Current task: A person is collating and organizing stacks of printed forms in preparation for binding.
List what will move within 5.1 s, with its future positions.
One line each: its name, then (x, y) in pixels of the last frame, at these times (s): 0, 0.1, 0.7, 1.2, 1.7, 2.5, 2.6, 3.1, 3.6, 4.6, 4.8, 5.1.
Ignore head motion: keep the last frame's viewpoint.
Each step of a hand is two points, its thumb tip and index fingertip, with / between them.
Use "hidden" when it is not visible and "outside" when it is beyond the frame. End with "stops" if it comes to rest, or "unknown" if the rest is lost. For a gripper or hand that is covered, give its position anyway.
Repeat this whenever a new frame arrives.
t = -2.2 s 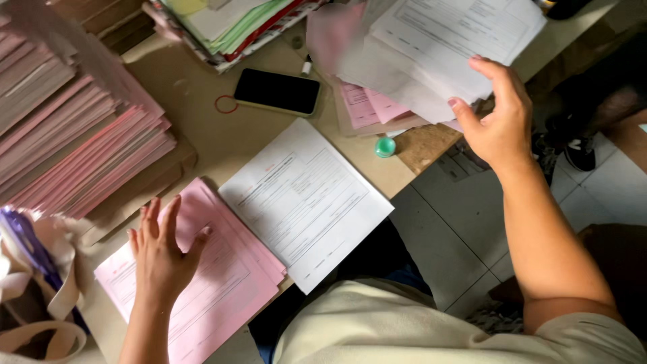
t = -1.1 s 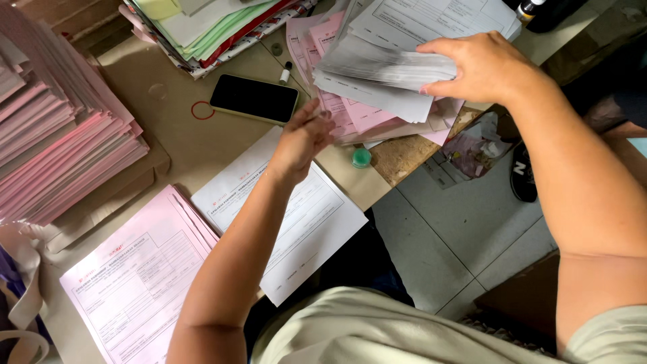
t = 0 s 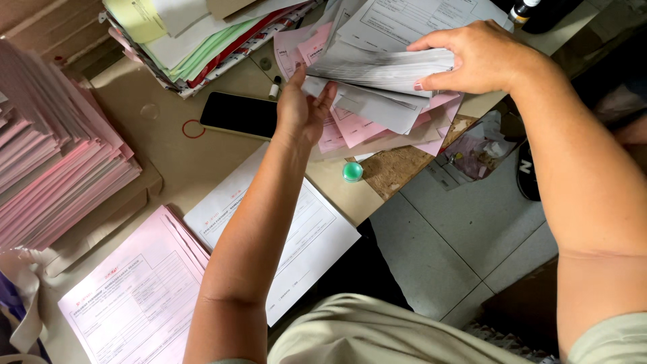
thick stack of white forms: (404, 40) (405, 41) (412, 37) (421, 36) (400, 55) (265, 254) (254, 254) (207, 204) (196, 228) (233, 206) (220, 187) (226, 217)
left hand: (304, 67)/(302, 65) (302, 66)/(302, 67) (352, 47)/(367, 65) (396, 49)/(400, 74) (398, 39)/(371, 52) (206, 278)/(210, 248) (195, 282)/(199, 260) (149, 301)/(110, 247) (127, 297)/outside (182, 268)/(119, 223) (178, 247)/(123, 214) (149, 293)/(23, 246)
right hand: (418, 90)/(411, 53) (418, 90)/(410, 53) (420, 88)/(412, 51) (404, 109)/(387, 81) (534, 100)/(551, 86) (316, 178)/(280, 194) (293, 193)/(273, 212) (276, 221)/(267, 189) (288, 226)/(289, 149) (293, 198)/(294, 173) (259, 185)/(267, 170) (305, 198)/(314, 149)

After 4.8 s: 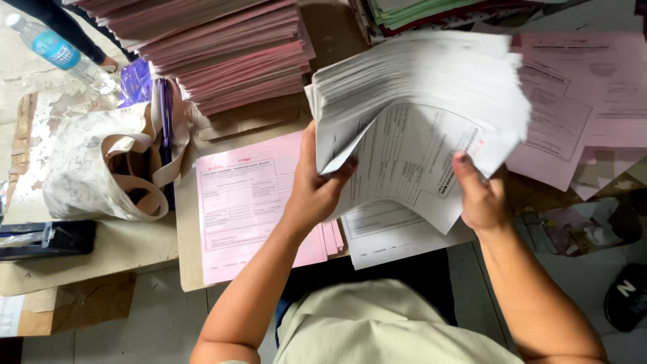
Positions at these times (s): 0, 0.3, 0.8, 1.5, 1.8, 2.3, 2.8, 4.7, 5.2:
thick stack of white forms: (417, 126) (412, 154) (414, 143) (420, 140) (453, 156) (461, 167) (413, 144) (400, 158) (411, 161)
left hand: (357, 159)/(328, 111) (353, 179)/(282, 94) (351, 191)/(309, 91) (387, 195)/(337, 132) (344, 207)/(345, 129) (368, 199)/(349, 154) (364, 190)/(354, 160) (417, 186)/(390, 202) (437, 267)/(430, 250)
right hand: (455, 140)/(451, 134) (460, 176)/(504, 135) (463, 203)/(490, 115) (406, 216)/(425, 170) (478, 202)/(500, 168) (487, 210)/(500, 182) (488, 128)/(506, 86) outside/(620, 54) (431, 226)/(419, 212)

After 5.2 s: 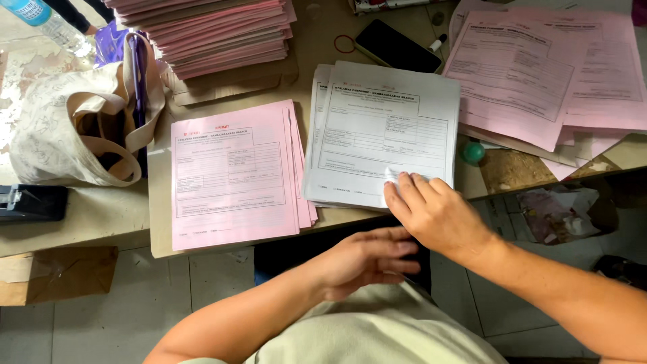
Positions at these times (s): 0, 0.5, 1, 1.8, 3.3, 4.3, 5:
thick stack of white forms: (384, 134) (383, 141) stops
thick stack of pink forms: (541, 73) (541, 73) (541, 73) (556, 62) (597, 61) (602, 54) outside
few loose pink forms: hidden hidden hidden hidden (501, 55) (501, 55) (533, 98)
left hand: (401, 236)/(400, 224) (321, 111)/(302, 89) (330, 145)/(311, 117) (333, 165)/(305, 123) (558, 53)/(525, 72) (571, 51)/(508, 72) (600, 39)/(588, 41)
right hand: (400, 199)/(389, 185) (462, 124)/(501, 101) (436, 129)/(452, 116) (590, 122)/(565, 114) (634, 64)/(646, 94) (638, 82)/(636, 92) (563, 144)/(564, 133)

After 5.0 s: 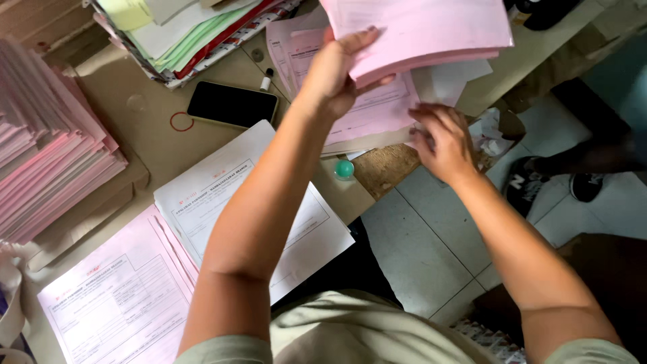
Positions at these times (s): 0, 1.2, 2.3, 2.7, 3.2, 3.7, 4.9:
thick stack of pink forms: (420, 28) (109, 197) (9, 293) (24, 333) (92, 285) (18, 315) (178, 234)
few loose pink forms: (369, 101) (361, 88) (267, 196) (291, 199) (302, 193) (302, 188) (269, 278)
left hand: (381, 39)/(381, 36) (91, 280)/(84, 258) outside outside outside outside (165, 299)/(167, 267)
right hand: (418, 126)/(414, 116) (327, 132)/(338, 127) (239, 278)/(253, 253) (318, 172)/(323, 148) (357, 186)/(364, 173) (344, 203)/(338, 172) (291, 168)/(278, 209)

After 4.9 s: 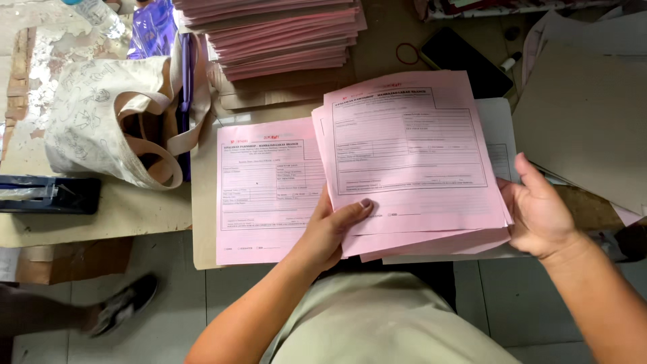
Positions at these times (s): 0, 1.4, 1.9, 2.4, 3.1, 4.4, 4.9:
thick stack of pink forms: (412, 160) (430, 157) (430, 158) (431, 154) (287, 162) (267, 182) (268, 190)
few loose pink forms: (435, 243) (420, 234) (419, 233) (407, 243) (279, 259) hidden hidden
thin stack of pink forms: (271, 190) (296, 187) (294, 186) (282, 188) outside (265, 170) (267, 185)
left hand: (367, 205)/(359, 178) (285, 221)/(243, 209) (285, 222)/(248, 200) (245, 212)/(246, 183) outside (207, 202)/(197, 173) (194, 194)/(165, 172)
right hand: (511, 160)/(474, 189) (477, 195)/(468, 188) (473, 193)/(468, 186) (476, 200)/(465, 181) (332, 207)/(324, 195) (343, 130)/(361, 116) (331, 134)/(351, 116)

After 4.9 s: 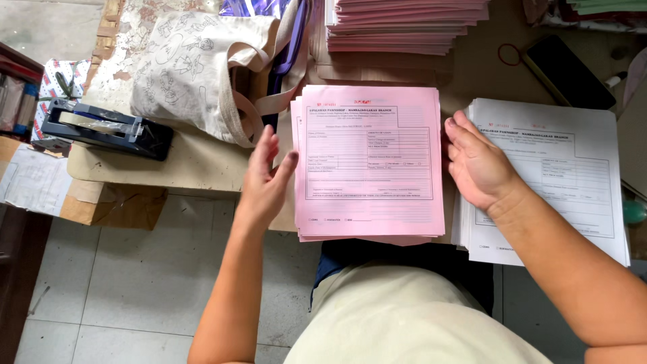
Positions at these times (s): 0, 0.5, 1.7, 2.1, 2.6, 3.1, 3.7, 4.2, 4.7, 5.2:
thick stack of pink forms: (369, 167) (378, 160) (395, 160) stops
thin stack of pink forms: (369, 162) (378, 154) (392, 157) stops
small round green container: (633, 212) (633, 212) (633, 212) (633, 212) (638, 203) (632, 152) (544, 104) (558, 99) outside (645, 215)
left hand: (300, 156)/(268, 131) (339, 142)/(308, 96) (422, 91)/(401, 87) (418, 90)/(403, 83) (470, 109)/(462, 108) (548, 122)/(587, 80) (543, 114)/(556, 93) (554, 113)/(554, 101) (635, 77)/(594, 73) (533, 282)/(560, 222)
right hand: (447, 121)/(460, 108) (430, 135)/(460, 113) (519, 269)/(515, 269) (627, 248)/(621, 236) (630, 209)/outside (633, 156)/outside (535, 121)/(578, 84) (547, 116)/(581, 78) outside (644, 225)/(637, 221)

